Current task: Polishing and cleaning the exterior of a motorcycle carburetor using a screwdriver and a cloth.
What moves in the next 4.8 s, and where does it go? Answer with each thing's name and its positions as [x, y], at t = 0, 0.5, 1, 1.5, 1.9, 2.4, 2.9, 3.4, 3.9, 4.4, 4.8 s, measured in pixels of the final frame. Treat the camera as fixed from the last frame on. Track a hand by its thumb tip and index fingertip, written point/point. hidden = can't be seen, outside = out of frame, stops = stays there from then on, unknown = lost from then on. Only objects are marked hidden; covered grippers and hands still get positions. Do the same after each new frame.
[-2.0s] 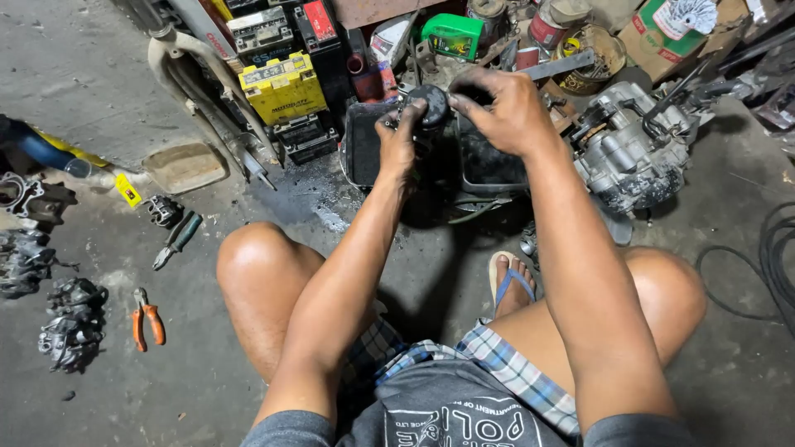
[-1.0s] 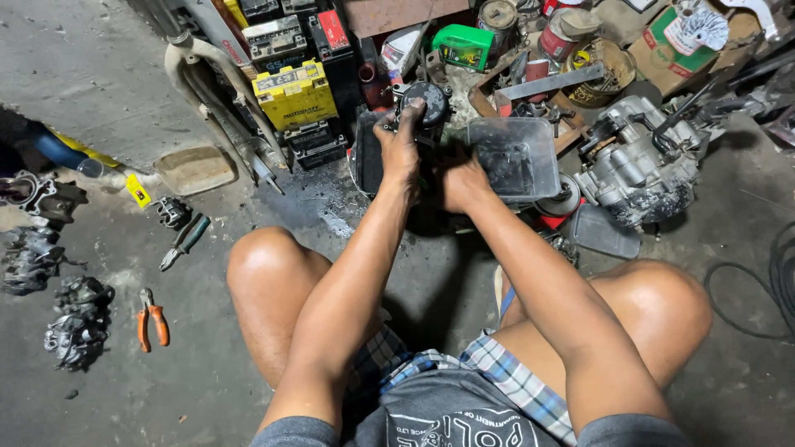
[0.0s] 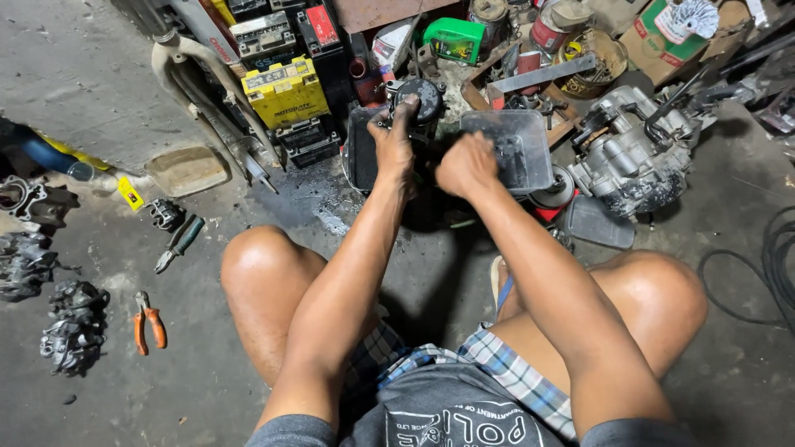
orange and black screwdriver: hidden [507, 83] [542, 31] [510, 50] [501, 69] [516, 88] stops
left hand: [412, 100]/[388, 114] [409, 106]/[391, 119] [412, 109]/[391, 120] [412, 112]/[390, 123] [421, 118]/[391, 126] [421, 116]/[369, 118] [423, 118]/[358, 119] [425, 119]/[352, 124] [425, 116]/[367, 114] stops
right hand: [450, 164]/[460, 160] [518, 83]/[532, 53] [538, 24]/outside [511, 45]/[524, 11] [506, 81]/[502, 52] [516, 96]/[539, 69] [505, 77]/[555, 62] [513, 85]/[542, 74] [512, 62]/[536, 78] [514, 84]/[534, 69] [508, 78]/[552, 80]

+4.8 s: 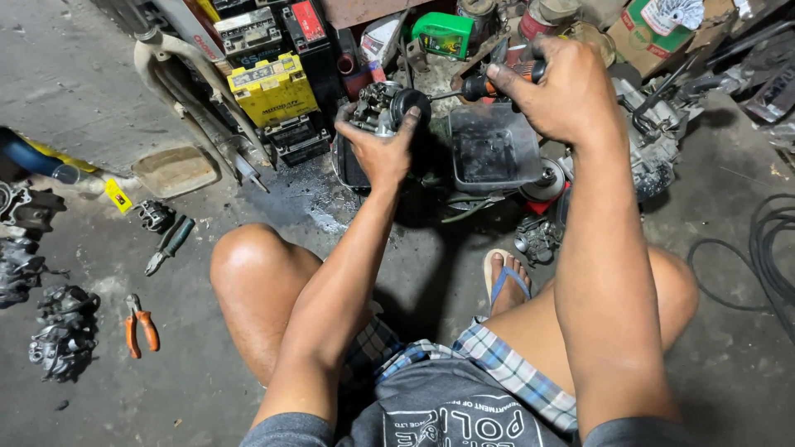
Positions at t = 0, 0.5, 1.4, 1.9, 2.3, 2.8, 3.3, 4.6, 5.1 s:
metal carburetor with round black cap: [393, 108] [394, 102] [390, 98] [397, 92] [396, 92] [395, 90] [398, 92] [405, 97] [412, 99]
orange and black screwdriver: [497, 82] [508, 62] hidden hidden hidden hidden hidden hidden hidden
left hand: [413, 114]/[352, 110] [412, 103]/[360, 107] [393, 95]/[354, 101] [391, 88]/[368, 95] [390, 84]/[371, 95] [385, 82]/[370, 96] [388, 85]/[370, 98] [402, 93]/[382, 108] [388, 93]/[387, 110]
right hand: [490, 71]/[535, 72] [507, 44]/[535, 54] [439, 162]/[443, 149] [418, 171]/[426, 164] [417, 175]/[425, 164] [477, 169]/[491, 161] [480, 177]/[485, 170] [486, 86]/[487, 84] [473, 95]/[474, 76]

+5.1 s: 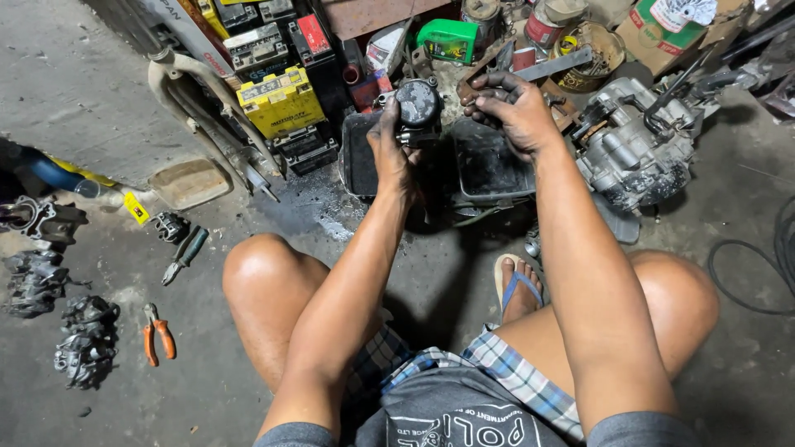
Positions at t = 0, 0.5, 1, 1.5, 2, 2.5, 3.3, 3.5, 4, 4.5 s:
metal carburetor with round black cap: [415, 109] [418, 99] [405, 95] [392, 95] [386, 97] [387, 111] [384, 104] [382, 106] [381, 105] [376, 114]
small metal screw: [470, 103] [451, 81] [437, 84] [411, 108] [404, 117] hidden hidden hidden hidden hidden
left hand: [391, 105]/[391, 121] [403, 102]/[403, 96] [397, 102]/[379, 112] [388, 100]/[372, 114] [385, 101]/[367, 113] [395, 109]/[365, 129] [386, 98]/[364, 119] [379, 103]/[360, 122] [383, 98]/[361, 120] [384, 115]/[354, 126]
right hand: [477, 103]/[478, 84] [450, 81]/[458, 75] [438, 85]/[443, 77] [414, 106]/[417, 92] [406, 120]/[407, 104] [415, 129]/[415, 123] [436, 188]/[439, 183] [434, 187]/[435, 188] [428, 170]/[440, 159] [510, 82]/[503, 79]

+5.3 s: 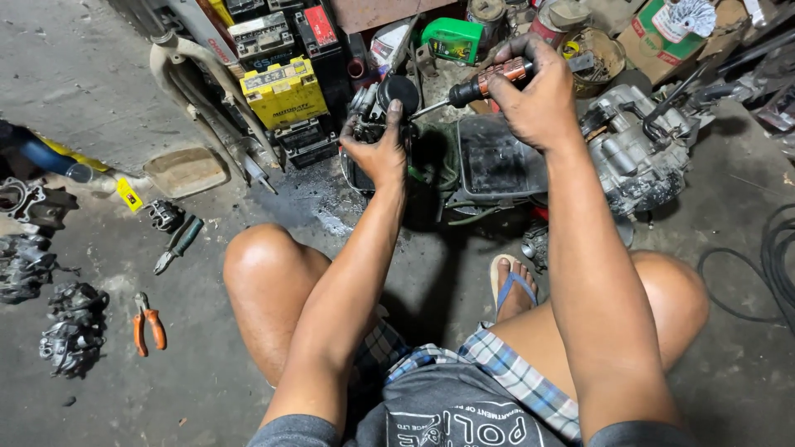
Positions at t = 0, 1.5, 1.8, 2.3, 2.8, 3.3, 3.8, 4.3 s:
orange and black screwdriver: [486, 83] [485, 82] [484, 82] [487, 82] [487, 87] [478, 91] [478, 100] [480, 99]
right hand: [495, 77]/[501, 62] [492, 81]/[499, 62] [494, 80]/[500, 64] [497, 73]/[502, 63] [498, 75]/[504, 69] [485, 96]/[488, 75] [475, 93]/[497, 89] [479, 85]/[493, 81]

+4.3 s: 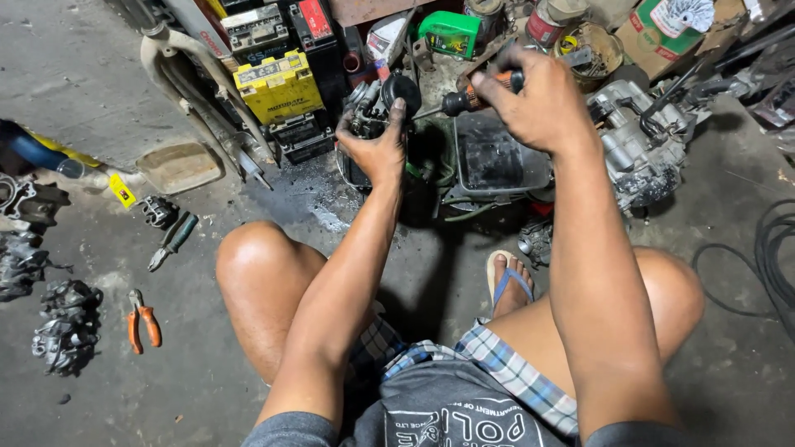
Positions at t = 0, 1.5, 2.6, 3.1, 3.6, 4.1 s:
orange and black screwdriver: [477, 94] [481, 96] [486, 97] [523, 91] [500, 141] [486, 165]
right hand: [475, 80]/[490, 76] [478, 70]/[518, 61] [482, 68]/[514, 99] [532, 78]/[552, 79] [510, 149]/[519, 130] [494, 172]/[517, 161]

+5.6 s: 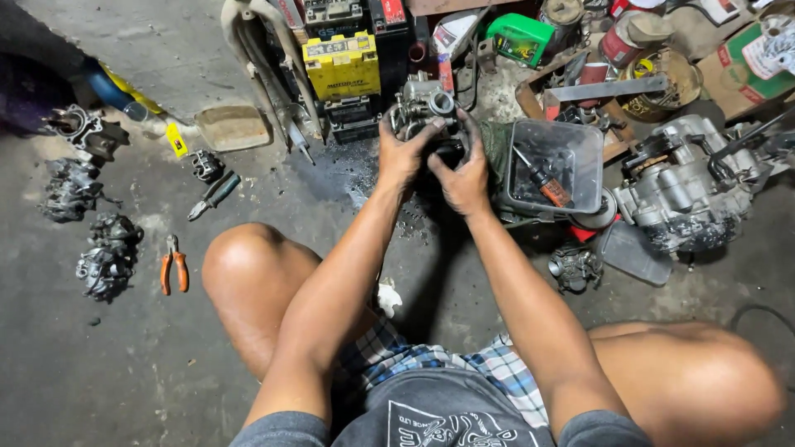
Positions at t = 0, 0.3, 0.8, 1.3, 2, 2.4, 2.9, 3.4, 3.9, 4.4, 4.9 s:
metal carburetor with round black cap: [424, 110] [417, 104] [412, 110] [405, 115] [406, 115] [410, 114] [409, 108] [407, 115] [407, 118] [399, 112] [397, 112]
dark-handled cleaning brush: hidden hidden [456, 147] [469, 109] [468, 114] [467, 114] [489, 118] [519, 123] [468, 110] [473, 102] [457, 108]
left hand: [436, 123]/[393, 109] [426, 122]/[384, 97] [422, 133]/[378, 93] [416, 142]/[374, 106] [418, 146]/[379, 108] [419, 139]/[381, 105] [416, 133]/[378, 103] [390, 121]/[383, 112] [381, 112]/[392, 112] [368, 110]/[386, 113] [366, 110]/[384, 112]
right hand: [427, 156]/[460, 109] [474, 144]/[483, 121] [454, 162]/[460, 144] [498, 120]/[505, 125] [504, 122]/[510, 126] [492, 128]/[499, 134] [500, 130]/[509, 133] [504, 123]/[511, 122] [493, 122]/[496, 122] [495, 114]/[497, 116] [480, 120]/[482, 124]

